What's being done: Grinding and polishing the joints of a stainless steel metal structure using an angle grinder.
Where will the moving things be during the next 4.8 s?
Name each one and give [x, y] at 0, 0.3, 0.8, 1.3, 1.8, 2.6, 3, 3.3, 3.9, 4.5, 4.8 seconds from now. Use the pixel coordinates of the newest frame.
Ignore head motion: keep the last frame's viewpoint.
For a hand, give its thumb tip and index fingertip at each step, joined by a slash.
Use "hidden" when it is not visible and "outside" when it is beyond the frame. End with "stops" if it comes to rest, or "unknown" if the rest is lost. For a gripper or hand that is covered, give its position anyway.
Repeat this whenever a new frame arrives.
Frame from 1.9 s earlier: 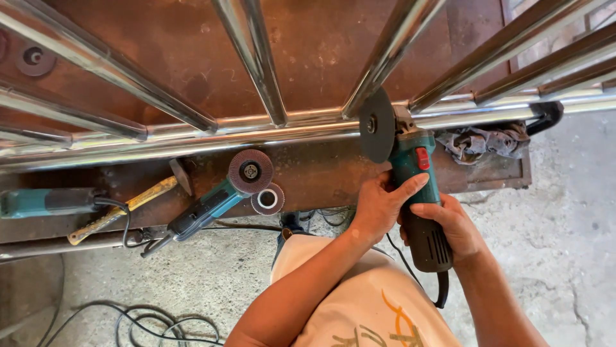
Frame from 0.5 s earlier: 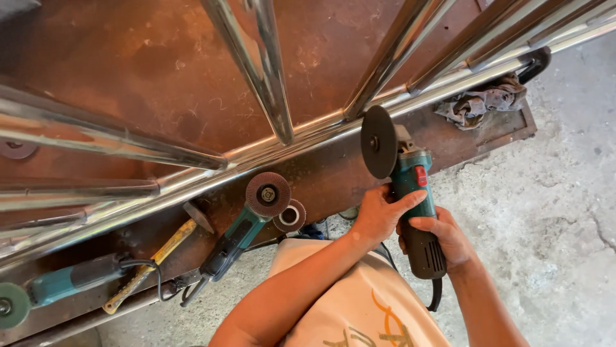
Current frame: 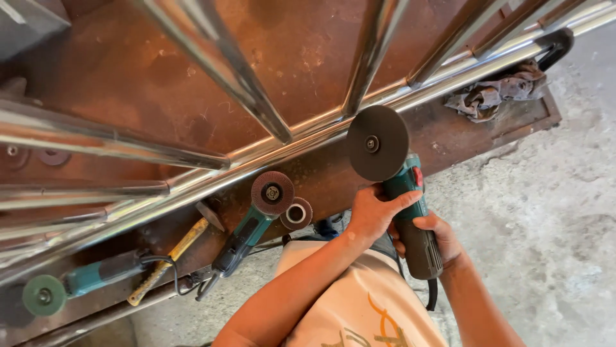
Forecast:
teal angle grinder with large gray disc: [404, 189] [415, 186] [401, 183] [403, 181] [399, 181] [391, 182] [393, 181] [393, 182] [396, 181] stops
left hand: [418, 194]/[403, 195] [432, 196]/[419, 196] [408, 202]/[406, 198] [414, 199]/[412, 194] [417, 199]/[413, 189] [409, 195]/[403, 195] [413, 196]/[408, 189] [412, 196]/[409, 191] [408, 193]/[412, 192] [419, 182]/[416, 189] [412, 194]/[413, 188]
right hand: [420, 221]/[399, 213] [405, 230]/[415, 213] [413, 236]/[423, 179] [416, 232]/[420, 180] [420, 229]/[411, 183] [406, 214]/[404, 191] [414, 213]/[411, 194] [413, 213]/[408, 195] [417, 213]/[410, 194] stops

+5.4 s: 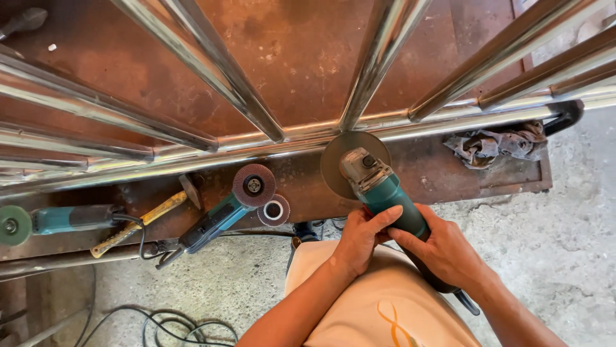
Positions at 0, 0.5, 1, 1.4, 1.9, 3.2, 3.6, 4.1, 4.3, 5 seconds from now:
teal angle grinder with large gray disc: [387, 199] [395, 197] [393, 192] [397, 189] [398, 211] stops
left hand: [393, 213]/[401, 211] [401, 215]/[408, 212] [397, 207]/[408, 207] [404, 208]/[411, 204] [392, 225]/[398, 234] [429, 233]/[413, 222] [426, 236]/[409, 223] [426, 240]/[412, 225] [426, 235]/[412, 223] [427, 233]/[411, 218]
right hand: [398, 237]/[402, 213] [406, 239]/[412, 217] [404, 234]/[417, 211] [408, 233]/[418, 211] [396, 248]/[404, 234] [370, 250]/[381, 243] [366, 251]/[374, 248] [364, 253]/[372, 248] [366, 251]/[376, 247] [368, 251]/[378, 245]

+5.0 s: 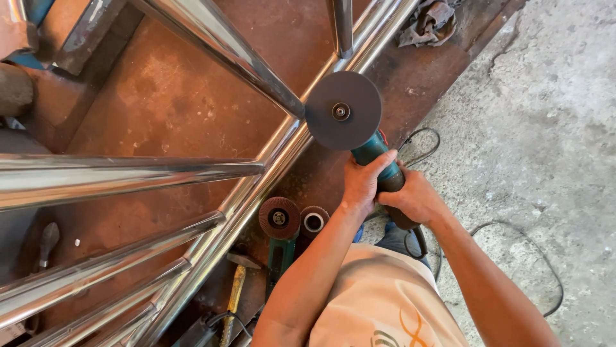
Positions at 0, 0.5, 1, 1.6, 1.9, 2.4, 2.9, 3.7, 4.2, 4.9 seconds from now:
teal angle grinder with large gray disc: [371, 152] [366, 162] [358, 167] [364, 169] [375, 158] [369, 158] [364, 165] [363, 169] [367, 165] [361, 172]
left hand: [400, 150]/[383, 147] [396, 162]/[380, 159] [391, 169]/[373, 165] [389, 174]/[375, 169] [406, 162]/[390, 156] [394, 166]/[381, 157] [392, 170]/[382, 161] [392, 178]/[382, 170] [397, 173]/[385, 163] [383, 201]/[390, 188]
right hand: [374, 200]/[383, 187] [370, 208]/[375, 198] [362, 213]/[368, 204] [355, 215]/[368, 204] [357, 206]/[393, 177] [358, 202]/[391, 175] [357, 210]/[388, 181] [359, 211]/[384, 188] [362, 210]/[391, 180] [379, 232]/[396, 187]

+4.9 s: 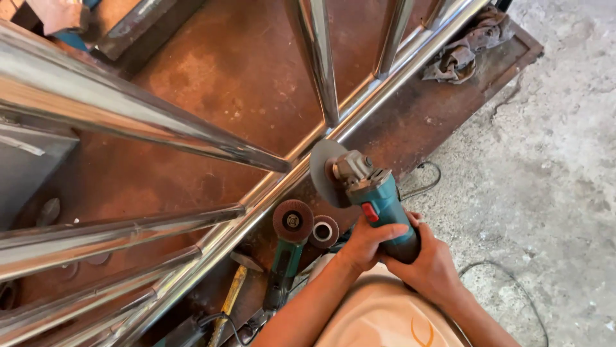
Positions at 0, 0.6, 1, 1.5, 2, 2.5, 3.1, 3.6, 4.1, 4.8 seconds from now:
teal angle grinder with large gray disc: [378, 200] [378, 187] [391, 193] [392, 177] [384, 175] [383, 182] [378, 189] [387, 192] [400, 180] [410, 177]
left hand: [400, 232]/[408, 221] [401, 209]/[407, 200] [413, 216]/[420, 203] [404, 183]/[410, 182] [391, 180]/[401, 176] [387, 192]/[398, 189] [380, 203]/[391, 197] [392, 204]/[399, 195] [410, 190]/[417, 182] [432, 173]/[426, 168]
right hand: [388, 262]/[409, 219] [393, 247]/[406, 223] [415, 252]/[405, 220] [436, 215]/[420, 211] [430, 199]/[415, 200] [429, 212]/[415, 211] [425, 226]/[412, 224] [433, 230]/[420, 226] [447, 213]/[433, 211] [444, 210]/[441, 212]

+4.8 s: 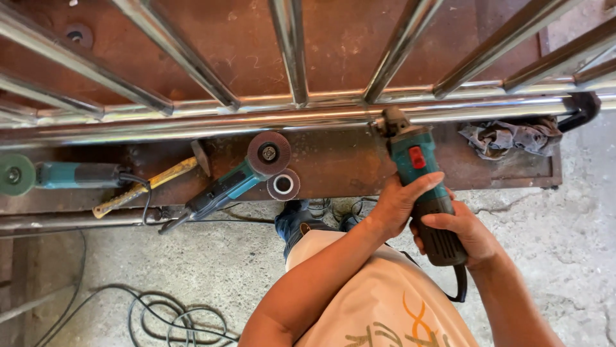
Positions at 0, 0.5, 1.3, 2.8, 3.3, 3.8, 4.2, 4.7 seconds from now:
teal angle grinder with large gray disc: [419, 173] [418, 175] [401, 170] [403, 164] [406, 165] [416, 161] [419, 168] [407, 162]
left hand: [446, 176]/[436, 175] [446, 179]/[440, 178] [438, 182]/[425, 176] [431, 189]/[434, 180] [436, 187]/[446, 179] [448, 187]/[459, 174] [451, 197]/[458, 180] [439, 186]/[448, 177]
right hand: [427, 215]/[419, 218] [425, 223]/[424, 227] [402, 232]/[416, 219] [418, 230]/[426, 197] [431, 229]/[439, 188] [440, 227]/[452, 182] [448, 238]/[463, 196] [434, 228]/[442, 184]

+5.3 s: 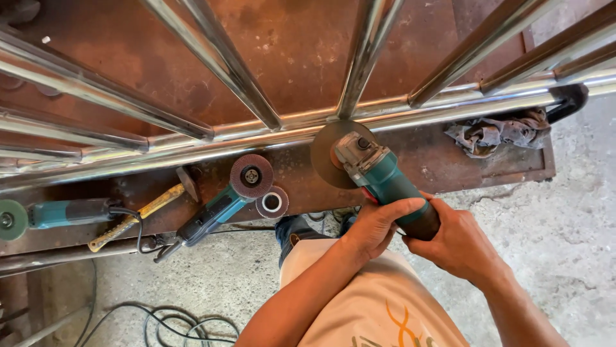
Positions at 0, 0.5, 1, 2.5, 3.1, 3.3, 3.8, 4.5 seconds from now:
teal angle grinder with large gray disc: [386, 179] [348, 193] [309, 185] [319, 185] [321, 182] [321, 181] [328, 179] [324, 187]
left hand: [421, 207]/[413, 189] [385, 215]/[377, 194] [338, 200]/[331, 189] [338, 208]/[342, 188] [338, 202]/[348, 188] [339, 206]/[343, 184] [345, 202]/[347, 180] [343, 210]/[351, 189]
right hand: [399, 246]/[416, 218] [370, 255]/[384, 211] [330, 241]/[349, 208] [356, 238]/[359, 197] [362, 234]/[373, 201] [367, 234]/[375, 198] [376, 230]/[393, 201] [375, 241]/[383, 201]

